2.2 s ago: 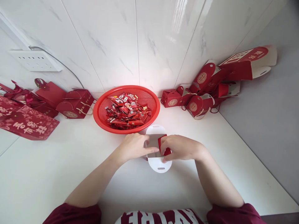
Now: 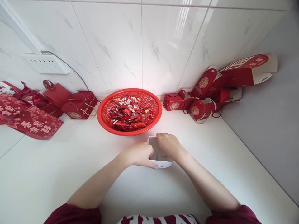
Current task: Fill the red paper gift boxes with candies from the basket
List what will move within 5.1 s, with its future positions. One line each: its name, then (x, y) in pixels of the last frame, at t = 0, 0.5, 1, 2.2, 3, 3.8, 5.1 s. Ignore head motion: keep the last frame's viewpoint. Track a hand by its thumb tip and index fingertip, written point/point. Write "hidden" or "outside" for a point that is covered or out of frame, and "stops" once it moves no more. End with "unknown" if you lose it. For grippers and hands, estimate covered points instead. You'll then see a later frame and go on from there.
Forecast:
small red gift box with white interior: (159, 152) (161, 149) (159, 148) (155, 148) stops
red and white snack packet: hidden hidden hidden (125, 121) (150, 126) (151, 133) hidden
left hand: (157, 169)/(148, 162) (161, 165)/(149, 159) (158, 165)/(148, 159) (124, 123)/(122, 125) (150, 128)/(153, 129) (152, 130)/(155, 139) (107, 116)/(107, 113)
right hand: (158, 140)/(159, 141) (155, 133)/(152, 134) (167, 129)/(165, 142) (167, 124)/(165, 128) (153, 121)/(153, 124) (153, 125)/(152, 129) (144, 106)/(143, 105)

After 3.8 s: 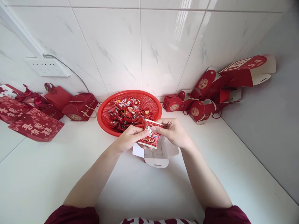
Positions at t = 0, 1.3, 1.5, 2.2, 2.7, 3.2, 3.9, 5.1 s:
dark red candy with white emblem: hidden hidden hidden hidden hidden hidden (125, 117) (154, 144)
left hand: (151, 132)/(155, 141) (107, 118)/(108, 115) (111, 120)/(112, 117) (113, 124)/(115, 124) (114, 124)/(116, 124) (115, 125)/(116, 123) (120, 118)/(120, 118) (153, 166)/(151, 153)
right hand: (152, 127)/(151, 131) (144, 107)/(143, 106) (127, 126)/(122, 130) (139, 111)/(137, 113) (135, 135)/(130, 132) (126, 132)/(123, 131) (129, 119)/(125, 113) (159, 145)/(157, 147)

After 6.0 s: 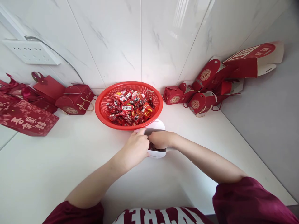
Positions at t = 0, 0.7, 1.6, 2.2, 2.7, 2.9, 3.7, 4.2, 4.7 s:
small red gift box with white interior: (156, 142) (152, 147) stops
red and black wrapped candy: hidden hidden hidden hidden hidden (130, 113) (147, 120) (145, 112) (148, 116)
left hand: (150, 153)/(146, 150) (137, 131)/(139, 131) (107, 111)/(115, 107) (112, 109)/(116, 109) (114, 109)/(116, 109) (113, 109)/(116, 108) (140, 123)/(142, 110) (136, 117)/(135, 116) (143, 119)/(144, 111)
right hand: (153, 146)/(153, 148) (145, 116)/(143, 121) (128, 116)/(118, 111) (127, 110)/(123, 111) (127, 119)/(126, 120) (128, 117)/(127, 112) (158, 121)/(141, 106) (157, 107)/(152, 106) (152, 113)/(150, 112)

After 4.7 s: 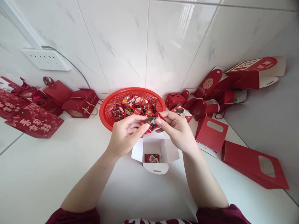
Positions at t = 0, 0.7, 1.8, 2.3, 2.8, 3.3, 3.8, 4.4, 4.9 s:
red and black wrapped candy: (152, 123) (153, 127) (150, 149) stops
orange-red wrapped candy: hidden hidden hidden hidden hidden (124, 123) (155, 122) (158, 158) (158, 158)
left hand: (148, 126)/(149, 118) (150, 130)/(149, 129) (114, 130)/(107, 115) (114, 130)/(107, 114) (115, 130)/(107, 114) (115, 130)/(110, 116) (132, 123)/(133, 119) (139, 144)/(126, 151) (144, 170)/(144, 138)
right hand: (157, 120)/(155, 119) (157, 128)/(158, 123) (125, 130)/(120, 133) (125, 117)/(121, 118) unknown

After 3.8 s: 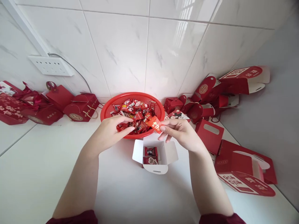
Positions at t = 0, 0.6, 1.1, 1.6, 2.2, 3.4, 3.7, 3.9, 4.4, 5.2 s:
small red gift box with white interior: (155, 155) (155, 154) (157, 154) (157, 154) (156, 153) (152, 163) (149, 163) (147, 165) (83, 151) (74, 125)
orange-red wrapped candy: (155, 124) (158, 159) (158, 159) (158, 159) hidden hidden hidden hidden hidden hidden
left hand: (134, 126)/(134, 121) (140, 146)/(127, 153) (145, 171)/(145, 140) (147, 170)/(149, 152) (145, 166)/(151, 156) (136, 161)/(143, 157) (150, 179)/(151, 155) (151, 186)/(153, 159) (90, 152)/(81, 138) (81, 123)/(66, 118)
right hand: (160, 127)/(156, 129) (166, 137)/(160, 137) (185, 144)/(180, 137) (175, 181)/(171, 148) (166, 161)/(164, 150) (159, 171)/(153, 159) (156, 174)/(150, 161) (155, 178)/(149, 166) (163, 168)/(156, 163) (162, 168)/(155, 163)

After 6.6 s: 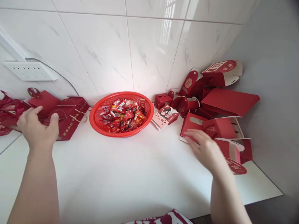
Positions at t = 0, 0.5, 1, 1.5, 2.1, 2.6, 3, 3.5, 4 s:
red gift box with cord handle: (220, 128) (213, 121) (137, 158) (139, 152) (135, 150) (138, 150) (141, 150) (145, 152) (211, 84)
left hand: (59, 114)/(42, 106) (92, 114)/(93, 108) (122, 148)/(132, 144) (130, 149)/(139, 151) (134, 152)/(124, 159) (128, 149)/(130, 155) (128, 143)/(132, 149) (119, 132)/(122, 140) (156, 89)/(151, 80)
right hand: (189, 138)/(186, 134) (214, 125)/(217, 122) (157, 153)/(154, 159) (157, 151)/(153, 159) (157, 142)/(154, 144) (160, 144)/(152, 137) (165, 110)/(166, 109) (176, 114)/(171, 114) (192, 130)/(188, 133)

